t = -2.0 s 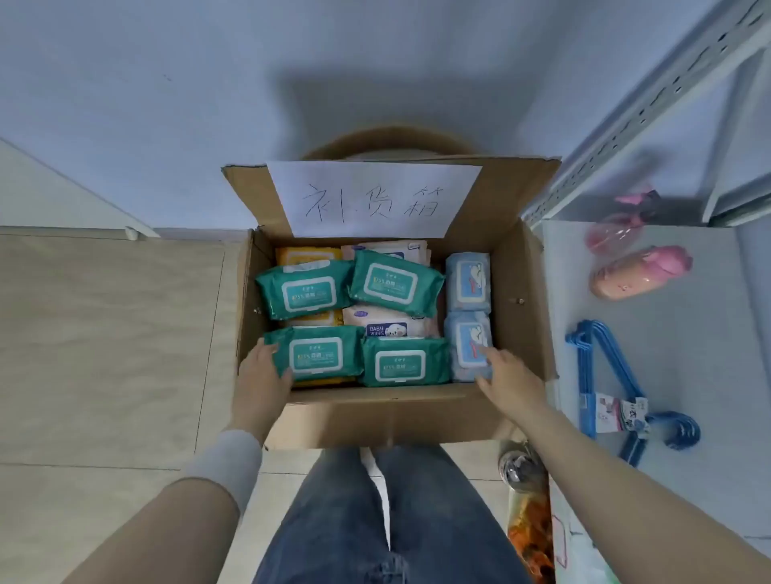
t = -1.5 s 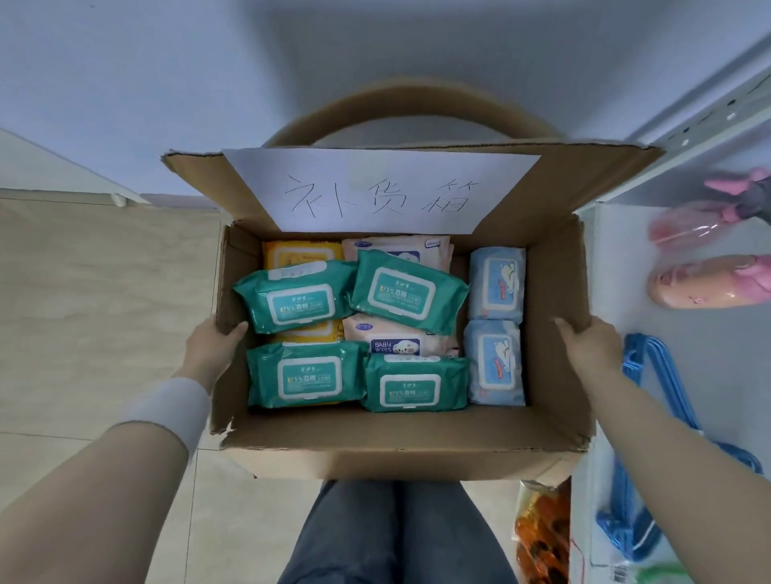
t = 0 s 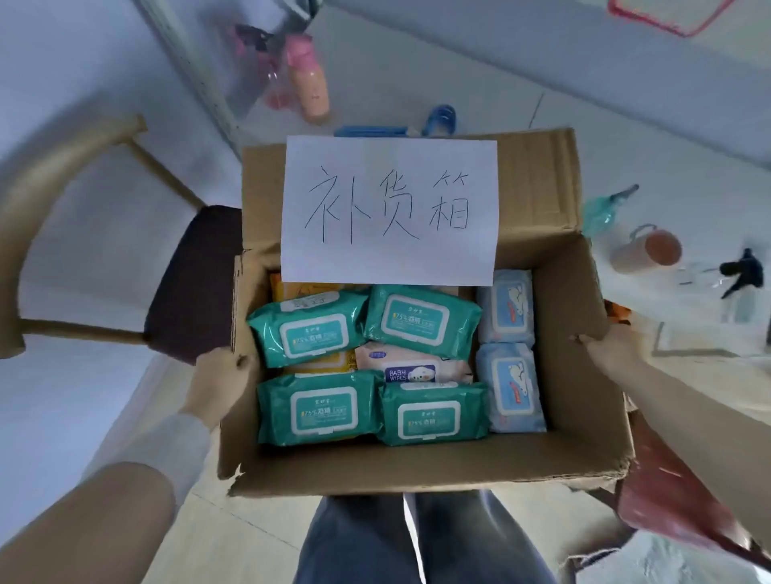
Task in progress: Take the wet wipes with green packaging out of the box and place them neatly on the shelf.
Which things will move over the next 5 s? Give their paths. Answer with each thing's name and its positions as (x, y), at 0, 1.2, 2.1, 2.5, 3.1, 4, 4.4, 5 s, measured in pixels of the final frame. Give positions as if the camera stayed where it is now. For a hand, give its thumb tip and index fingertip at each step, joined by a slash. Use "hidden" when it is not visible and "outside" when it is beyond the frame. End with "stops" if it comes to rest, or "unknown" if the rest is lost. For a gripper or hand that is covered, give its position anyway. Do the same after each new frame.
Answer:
cardboard box with paper sign: (419, 349) outside outside (766, 519) (759, 522) (744, 501) stops
green wet wipes pack: (310, 329) (310, 329) (310, 329) (310, 329) (310, 329) (768, 443) outside outside
green wet wipes pack: (419, 320) (419, 320) (419, 320) (419, 320) (419, 320) (758, 522) outside outside
left hand: (246, 354)/(236, 372) outside/(750, 367) outside outside/(770, 383) outside (766, 433)/outside outside outside
right hand: (577, 332)/(590, 349) outside outside outside outside (765, 534)/(754, 570) outside/(768, 547) outside

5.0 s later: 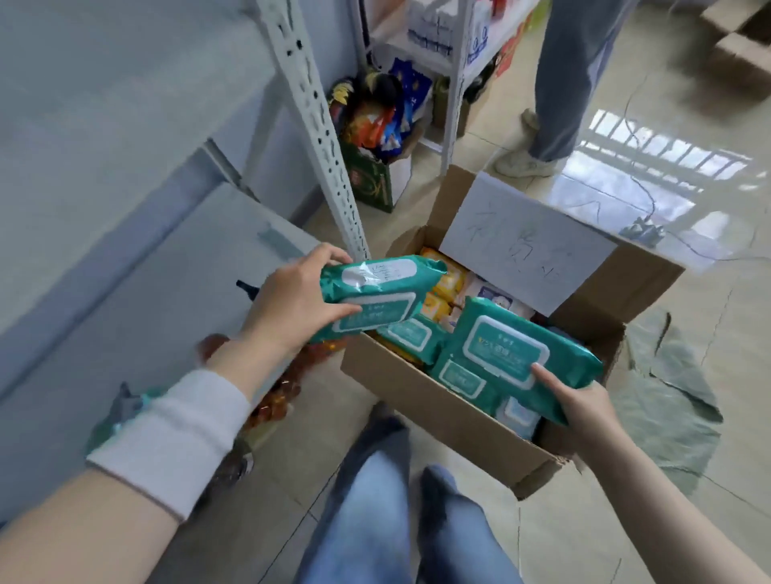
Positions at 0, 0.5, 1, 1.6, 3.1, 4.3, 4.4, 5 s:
green wet wipes pack: (376, 295) outside outside outside outside hidden hidden hidden
green wet wipes pack: (516, 358) (374, 192) (226, 111) outside outside hidden hidden hidden
left hand: (366, 305)/(352, 257) outside outside outside outside (445, 256)/(445, 234) (445, 288)/(445, 269) (400, 328)/(407, 307)
right hand: (531, 366)/(536, 359) (211, 249)/(278, 203) outside/(1, 97) outside outside (539, 296)/(564, 258) (540, 335)/(566, 304) (476, 389)/(498, 376)

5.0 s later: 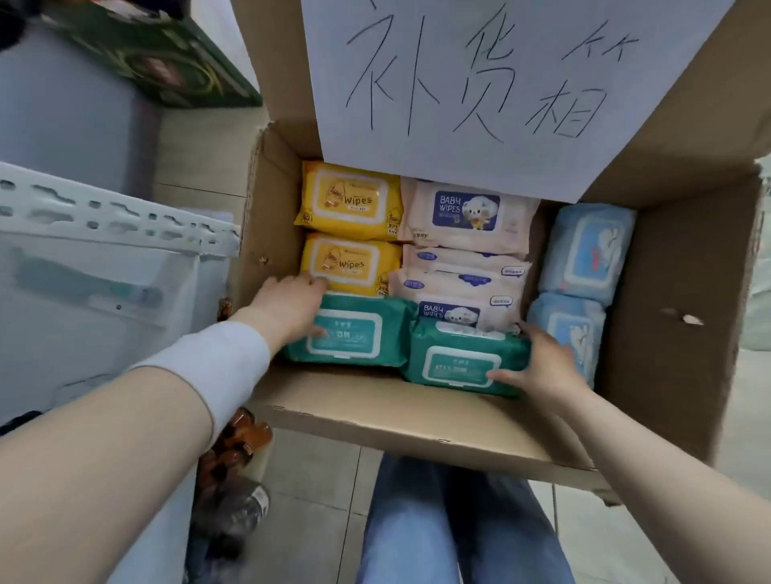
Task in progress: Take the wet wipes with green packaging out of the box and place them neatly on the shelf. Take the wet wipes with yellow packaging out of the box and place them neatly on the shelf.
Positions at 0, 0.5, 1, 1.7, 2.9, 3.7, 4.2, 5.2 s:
left hand: (327, 333)/(325, 284) (337, 329)/(323, 291) (334, 332)/(320, 303) unknown
right hand: (488, 377)/(515, 329) (485, 374)/(495, 355) (486, 380)/(499, 360) unknown

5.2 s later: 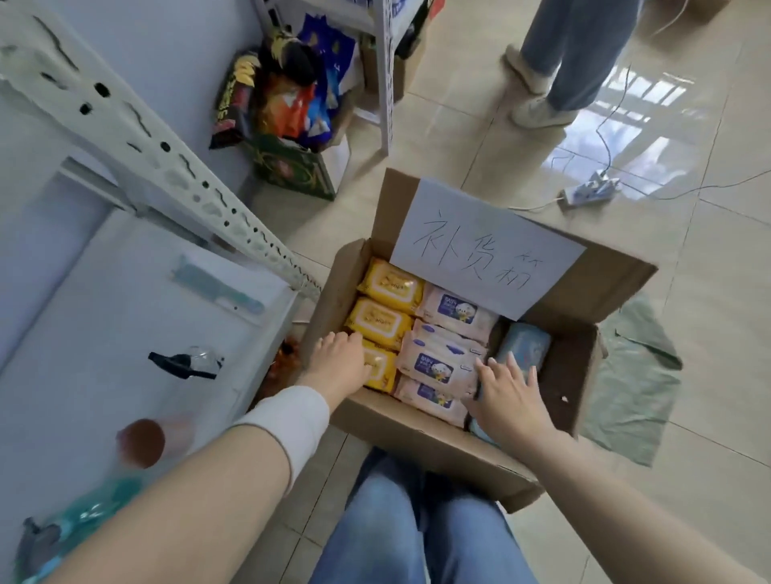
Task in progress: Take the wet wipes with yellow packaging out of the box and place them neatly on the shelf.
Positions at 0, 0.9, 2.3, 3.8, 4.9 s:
yellow baby wipes pack: (393, 285) (387, 289) (352, 475) outside outside
yellow baby wipes pack: (378, 321) (386, 329) outside hidden outside
left hand: (373, 360)/(358, 332) (389, 329)/(362, 319) outside unknown
right hand: (461, 391)/(475, 352) (399, 316)/(413, 283) (387, 534)/(385, 417) outside outside

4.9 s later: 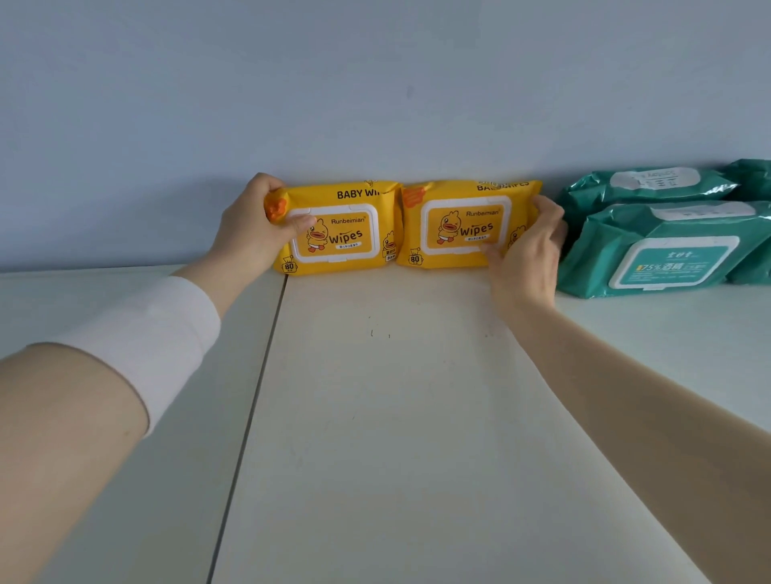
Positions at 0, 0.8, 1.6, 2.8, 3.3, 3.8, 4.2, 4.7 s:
yellow baby wipes pack: (467, 224) (462, 201) stops
yellow baby wipes pack: (336, 228) (330, 209) stops
left hand: (315, 213)/(288, 189) (619, 583)/(591, 455) outside outside outside unknown
right hand: (491, 241)/(536, 191) outside unknown

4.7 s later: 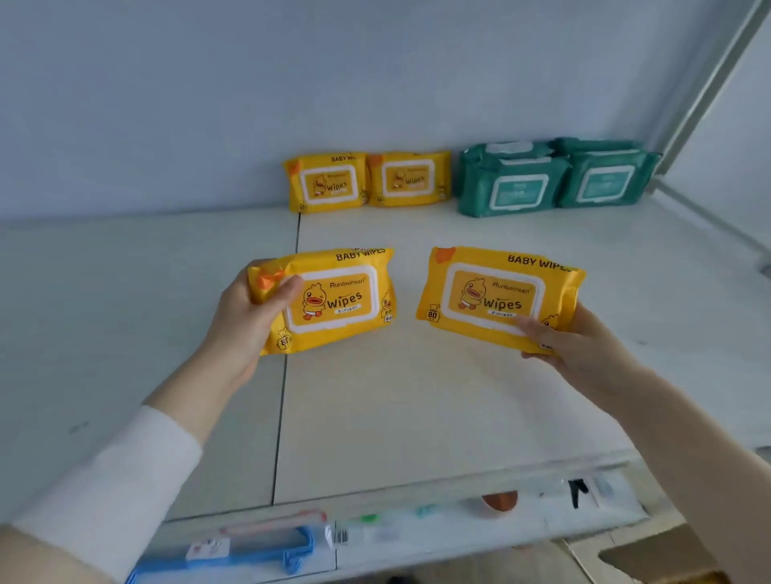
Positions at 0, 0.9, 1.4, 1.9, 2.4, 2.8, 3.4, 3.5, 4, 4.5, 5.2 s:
yellow baby wipes pack: (329, 300) (340, 204) (340, 197) stops
yellow baby wipes pack: (498, 299) (418, 194) stops
yellow baby wipes pack: outside outside outside outside outside outside outside outside outside outside (463, 402)
yellow baby wipes pack: outside outside outside outside outside outside outside outside outside outside (749, 489)
left hand: (299, 273)/(292, 263) (324, 191)/(307, 172) (369, 247)/(368, 208) (717, 380)/(684, 343) outside outside outside/(674, 583) outside outside outside (417, 363)/(411, 349)
right hand: (529, 335)/(511, 293) (429, 199)/(463, 174) (441, 250)/(446, 213) outside outside outside outside outside outside outside outside/(732, 482)

